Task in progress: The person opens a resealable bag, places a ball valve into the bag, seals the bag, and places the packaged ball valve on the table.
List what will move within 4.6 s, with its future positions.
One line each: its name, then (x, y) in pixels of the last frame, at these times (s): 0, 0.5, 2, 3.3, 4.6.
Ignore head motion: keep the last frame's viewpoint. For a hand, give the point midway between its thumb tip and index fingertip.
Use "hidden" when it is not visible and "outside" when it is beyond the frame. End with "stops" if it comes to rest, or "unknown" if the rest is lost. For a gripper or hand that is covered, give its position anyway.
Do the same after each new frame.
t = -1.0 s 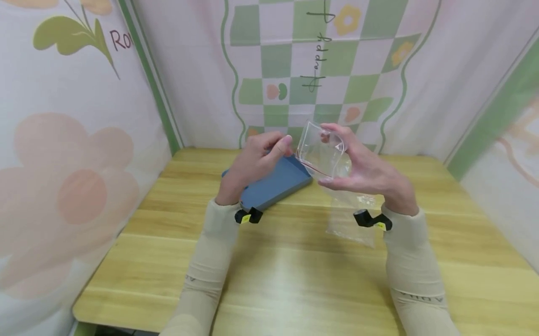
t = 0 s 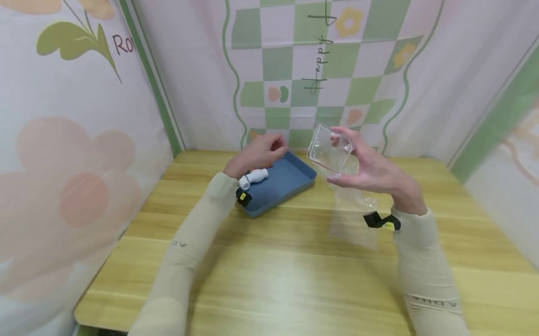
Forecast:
white ball valve with orange handle: (259, 175) (259, 175) (272, 165) (280, 155) hidden
left hand: (296, 150) (285, 161) (281, 170) (294, 151) unknown

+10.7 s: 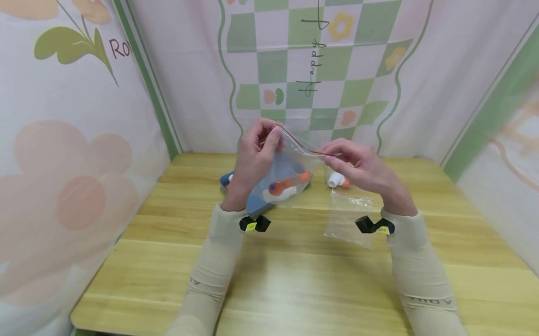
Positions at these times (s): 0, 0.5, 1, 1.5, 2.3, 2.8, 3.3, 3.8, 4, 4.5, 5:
clear resealable bag with red zip strip: (294, 173) (305, 175) (301, 179) (309, 188) (315, 192) (321, 194) (328, 195) (324, 194) (326, 192) (321, 192) (318, 192)
white ball valve with orange handle: (284, 189) (308, 193) (293, 197) (307, 208) (313, 213) (317, 215) (326, 217) (320, 215) (323, 214) (314, 213) (311, 213)
left hand: (291, 132) (301, 140) (311, 146) (325, 156) (330, 159) (332, 159) (334, 168) (334, 166) stops

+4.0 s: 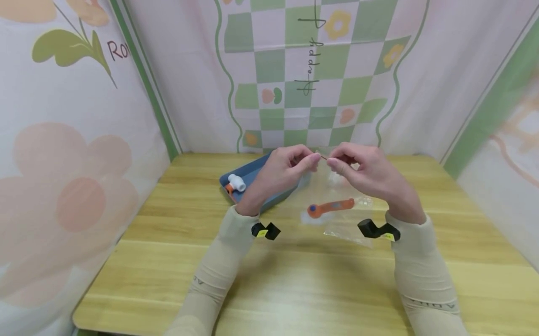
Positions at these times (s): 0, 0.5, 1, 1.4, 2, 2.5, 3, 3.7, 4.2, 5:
clear resealable bag with red zip strip: (323, 191) (318, 191) (316, 191) (315, 191) (316, 193) (316, 194) (316, 194) (312, 196) (310, 195) (302, 192)
white ball valve with orange handle: (321, 213) (312, 212) (308, 212) (309, 211) (311, 214) (312, 214) (312, 215) (307, 216) (305, 216) (300, 211)
left hand: (330, 163) (328, 162) (329, 162) (328, 162) (328, 164) (327, 164) (330, 168) (328, 171) (325, 168) (317, 162)

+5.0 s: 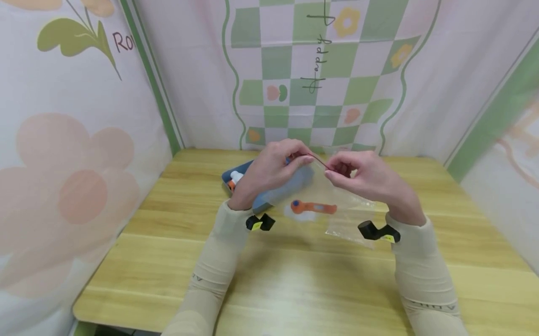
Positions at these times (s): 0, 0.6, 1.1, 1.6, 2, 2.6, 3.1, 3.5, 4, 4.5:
clear resealable bag with red zip strip: (308, 191) (305, 189) (303, 187) (302, 186) (300, 185) (297, 184) (295, 182) stops
white ball valve with orange handle: (305, 210) (300, 208) (300, 207) (299, 205) (299, 205) (295, 204) (293, 202) (291, 200) stops
left hand: (324, 162) (318, 157) (314, 155) (311, 153) (308, 152) (304, 149) (300, 146) (296, 144) (292, 142) (291, 141)
right hand: (339, 178) (339, 178) (340, 178) (342, 179) (344, 179) (345, 180) (347, 182) (348, 183) (351, 182) (353, 182)

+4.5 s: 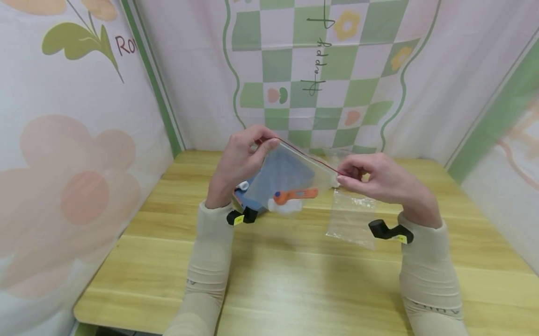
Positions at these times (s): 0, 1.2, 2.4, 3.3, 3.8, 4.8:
clear resealable bag with red zip strip: (291, 181) (352, 179) (376, 172) (397, 169) (384, 170) (384, 180)
white ball valve with orange handle: (289, 200) (359, 189) (383, 184) (393, 186) (388, 185) (384, 182)
left hand: (290, 143) (330, 159) (345, 208) (355, 237) (355, 238) (356, 243)
right hand: (352, 183) (393, 147) (418, 144) (438, 148) (413, 156) (387, 159)

